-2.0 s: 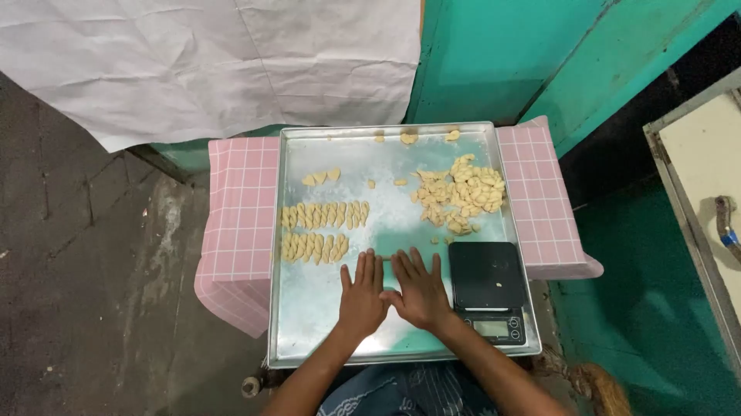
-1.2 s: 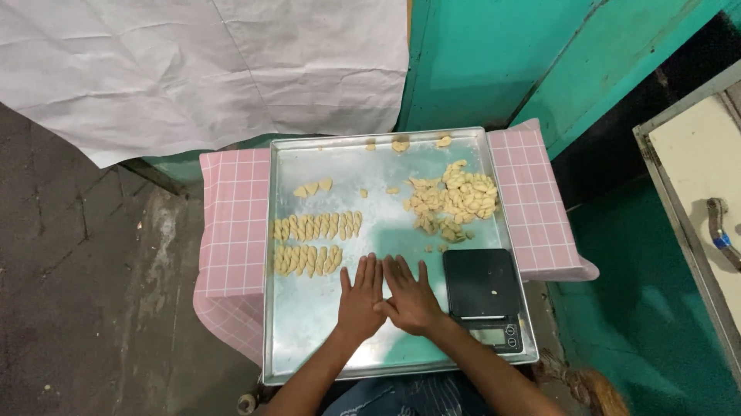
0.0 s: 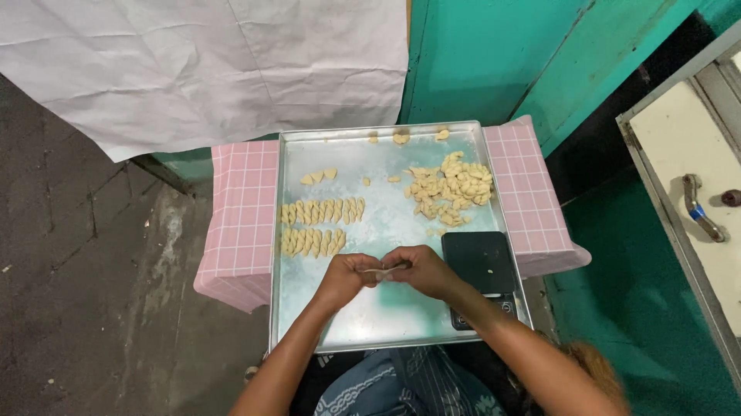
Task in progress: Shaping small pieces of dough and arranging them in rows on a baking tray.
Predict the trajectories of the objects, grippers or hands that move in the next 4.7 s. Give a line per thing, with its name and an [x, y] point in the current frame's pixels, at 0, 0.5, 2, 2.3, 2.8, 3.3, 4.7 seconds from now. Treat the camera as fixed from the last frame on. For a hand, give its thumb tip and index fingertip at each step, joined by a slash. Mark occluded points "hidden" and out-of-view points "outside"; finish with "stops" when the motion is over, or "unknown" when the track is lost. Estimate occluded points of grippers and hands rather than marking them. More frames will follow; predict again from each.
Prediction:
twisted dough strip: [383, 272] [386, 283] [406, 289] [407, 293] [402, 294] stops
left hand: [381, 276]/[383, 266] [385, 289]/[389, 279] [402, 294]/[400, 279] [396, 294]/[402, 294] [389, 295]/[395, 295] [379, 296]/[387, 290] [395, 304]/[402, 293]
right hand: [386, 276]/[380, 263] [402, 287]/[397, 279] [413, 295]/[402, 285] [417, 294]/[406, 290] [421, 295]/[411, 292] [419, 292]/[410, 289] [414, 294]/[405, 290]

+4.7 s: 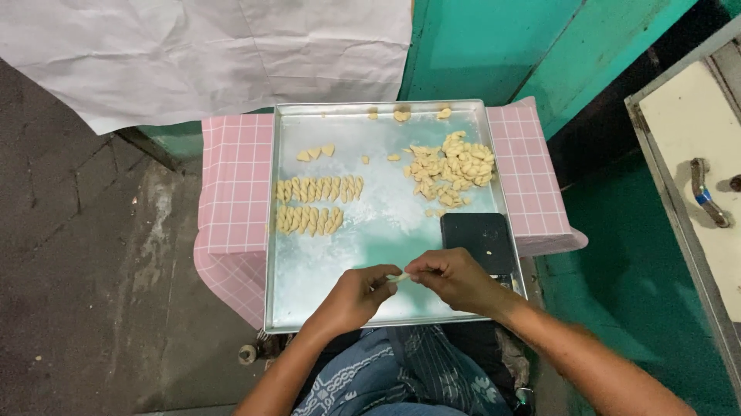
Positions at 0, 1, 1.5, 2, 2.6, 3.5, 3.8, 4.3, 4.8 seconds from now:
twisted dough strip: [398, 277] [370, 276] [375, 276] [384, 276] [382, 287] [382, 286] [382, 295] [386, 296] [383, 289]
left hand: [392, 285]/[399, 274] [363, 266]/[367, 257] [375, 275]/[371, 260] [376, 278]/[371, 268] [374, 281]/[377, 276] [369, 285]/[373, 280] [373, 289]/[375, 285] [380, 304]/[381, 298] [374, 298]/[374, 295]
right hand: [412, 275]/[403, 271] [386, 267]/[382, 262] [373, 292]/[374, 271] [379, 281]/[380, 278] [387, 297]/[384, 277] [395, 294]/[390, 285] [390, 296]/[382, 282] [389, 296]/[384, 296] [398, 290]/[389, 266]

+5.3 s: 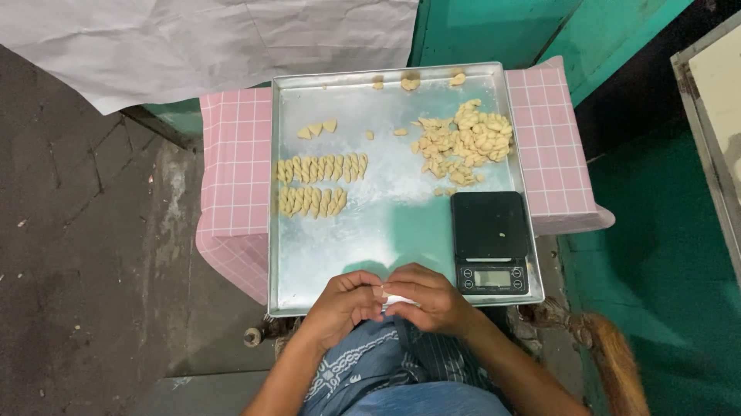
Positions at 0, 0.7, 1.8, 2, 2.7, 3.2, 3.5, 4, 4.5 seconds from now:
twisted dough strip: [384, 290] [383, 290] [389, 291] [388, 297] [382, 300] [390, 309] [391, 280] [386, 224] [386, 222]
left hand: [380, 294]/[381, 287] [392, 294]/[392, 293] [381, 292]/[383, 297] [382, 293]/[386, 301] [383, 300]/[387, 288] [378, 311]/[383, 296] [376, 278]/[383, 266] [378, 219]/[383, 213] [348, 230]/[345, 229]
right hand: [389, 310]/[385, 287] [386, 294]/[387, 290] [392, 299]/[383, 281] [393, 297]/[389, 293] [395, 292]/[394, 308] [405, 297]/[405, 319] [405, 273]/[402, 294] [394, 232]/[395, 251] [384, 227]/[388, 219]

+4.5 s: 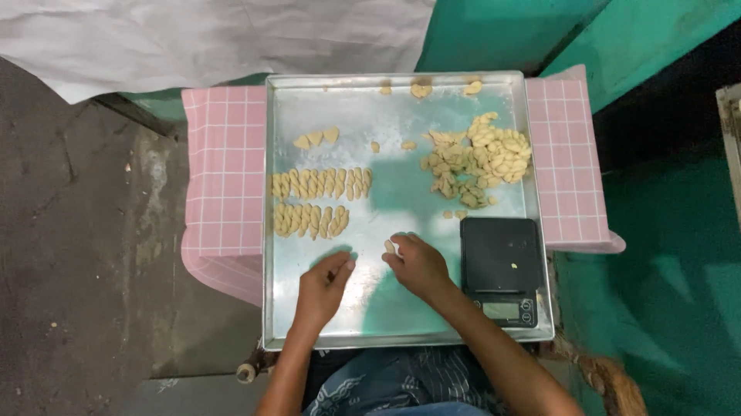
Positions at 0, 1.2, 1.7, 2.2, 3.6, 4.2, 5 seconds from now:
twisted dough strip: [390, 247] [353, 228] [351, 220] [347, 223] [352, 227] stops
small dough lump: hidden hidden hidden hidden hidden [443, 194] [410, 250]
left hand: [351, 261]/[346, 255] [337, 254]/[327, 243] [345, 247]/[333, 237] [346, 246]/[343, 242] [344, 248]/[338, 243] [359, 265]/[351, 256] [401, 244]/[404, 242]
right hand: [388, 253]/[391, 242] [353, 224]/[351, 211] [342, 222]/[351, 210] [354, 222]/[351, 211] [445, 193]/[454, 191] [448, 199]/[452, 184] [413, 253]/[410, 243]

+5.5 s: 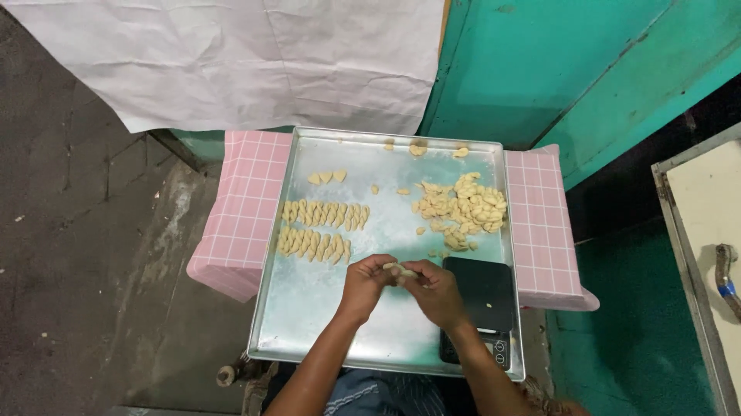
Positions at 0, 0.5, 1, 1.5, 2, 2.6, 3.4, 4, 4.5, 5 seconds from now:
small dough lump: [405, 272] [403, 275] [399, 277] [437, 265] [388, 306] [385, 316] [380, 331] [378, 324] [377, 318] [380, 314]
teardrop-shaped dough piece: hidden hidden [388, 290] [380, 263] [388, 230] stops
left hand: [399, 270]/[398, 261] [400, 271]/[402, 269] [395, 277]/[395, 277] [385, 270]/[386, 250] [381, 307]/[393, 322] [375, 312]/[388, 325] [377, 322]/[386, 336] [376, 308]/[395, 318] [376, 307]/[381, 315] [377, 324]/[387, 304]
right hand: [401, 278]/[402, 266] [398, 274]/[395, 272] [397, 277]/[396, 283] [432, 268]/[433, 259] [390, 304]/[390, 290] [381, 332]/[376, 312] [381, 329]/[373, 327] [387, 321]/[383, 309] [382, 329]/[378, 308] [384, 311]/[385, 313]

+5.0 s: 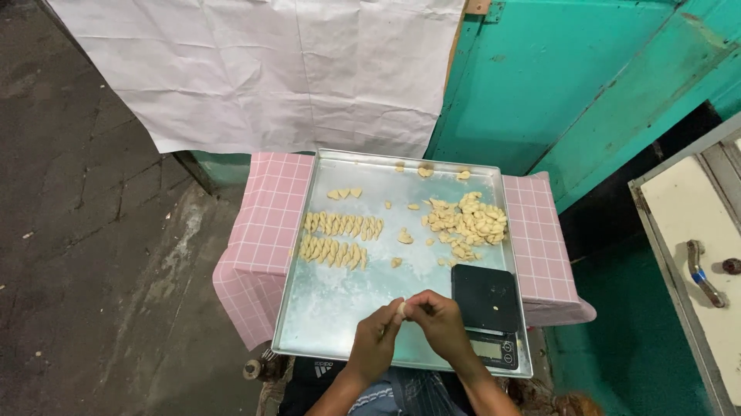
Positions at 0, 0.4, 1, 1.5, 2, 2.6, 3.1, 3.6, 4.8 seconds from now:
left hand: [401, 315]/[408, 299] [392, 307]/[403, 306] [396, 309]/[396, 303] [394, 316]/[398, 304] [397, 313]/[401, 313] [398, 318]/[416, 307] [394, 315]/[406, 327] [393, 310]/[410, 319] [399, 323]/[417, 330]
right hand: [405, 306]/[405, 309] [403, 323]/[400, 305] [402, 309]/[402, 311] [402, 319]/[397, 308] [397, 316]/[392, 313] [400, 316]/[403, 319] [396, 321]/[402, 325] [402, 329]/[400, 306] [397, 327]/[396, 328]

